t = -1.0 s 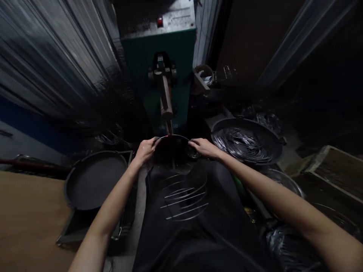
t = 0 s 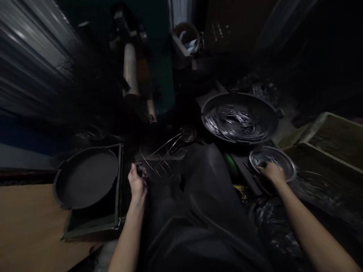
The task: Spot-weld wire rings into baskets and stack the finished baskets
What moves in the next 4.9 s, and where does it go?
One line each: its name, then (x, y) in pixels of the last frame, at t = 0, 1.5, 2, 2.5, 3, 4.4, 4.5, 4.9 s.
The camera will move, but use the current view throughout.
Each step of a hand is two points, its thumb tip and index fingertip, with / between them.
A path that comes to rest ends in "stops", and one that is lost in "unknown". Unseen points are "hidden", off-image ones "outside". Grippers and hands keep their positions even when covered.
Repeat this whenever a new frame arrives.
round wire basket: (161, 156) (137, 141) (135, 141) (139, 142) (137, 141) (148, 146) (146, 146) (139, 144)
left hand: (134, 161)/(139, 165) (115, 145)/(123, 148) (113, 141)/(120, 142) (112, 139)/(119, 139) (108, 140)/(116, 141) (127, 148)/(133, 149) (124, 148)/(131, 147) (116, 150)/(124, 150)
right hand: (258, 167)/(262, 166) (148, 128)/(153, 130) (147, 127)/(151, 128) (151, 127)/(153, 130) (135, 143)/(140, 145) (255, 161)/(261, 164) (259, 161)/(262, 164) (242, 148)/(243, 151)

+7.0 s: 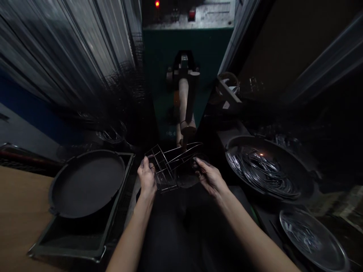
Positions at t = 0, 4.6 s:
round wire basket: (171, 165) (57, 189)
left hand: (147, 156)/(152, 157) (63, 208)/(69, 202)
right hand: (195, 159)/(197, 159) (110, 197)/(105, 203)

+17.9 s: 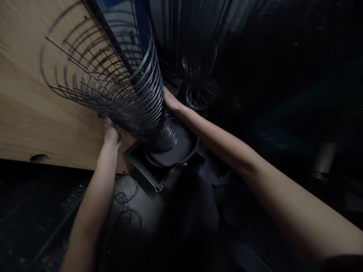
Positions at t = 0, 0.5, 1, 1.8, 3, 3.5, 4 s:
tall stack of nested wire baskets: (125, 87) (128, 86) (155, 110) (189, 140) stops
right hand: (160, 79)/(155, 79) (207, 154)/(201, 149) (300, 253)/(286, 249) outside outside (307, 226)/(306, 216) (288, 227)/(294, 210)

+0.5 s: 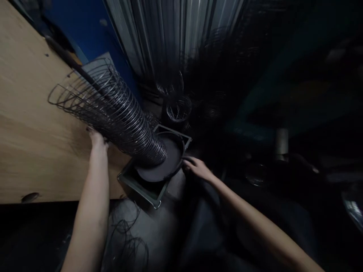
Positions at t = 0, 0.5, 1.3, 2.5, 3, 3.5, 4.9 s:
tall stack of nested wire baskets: (116, 117) (134, 134) (171, 152) stops
round wire basket: hidden hidden hidden hidden hidden (357, 234) (337, 254)
left hand: (87, 121)/(104, 119) (198, 188)/(193, 182) (230, 253)/(221, 240) unknown
right hand: (186, 161)/(183, 157) (301, 244)/(289, 244) outside outside (289, 211)/(289, 202) (273, 215)/(274, 197) (267, 169)/(261, 163)

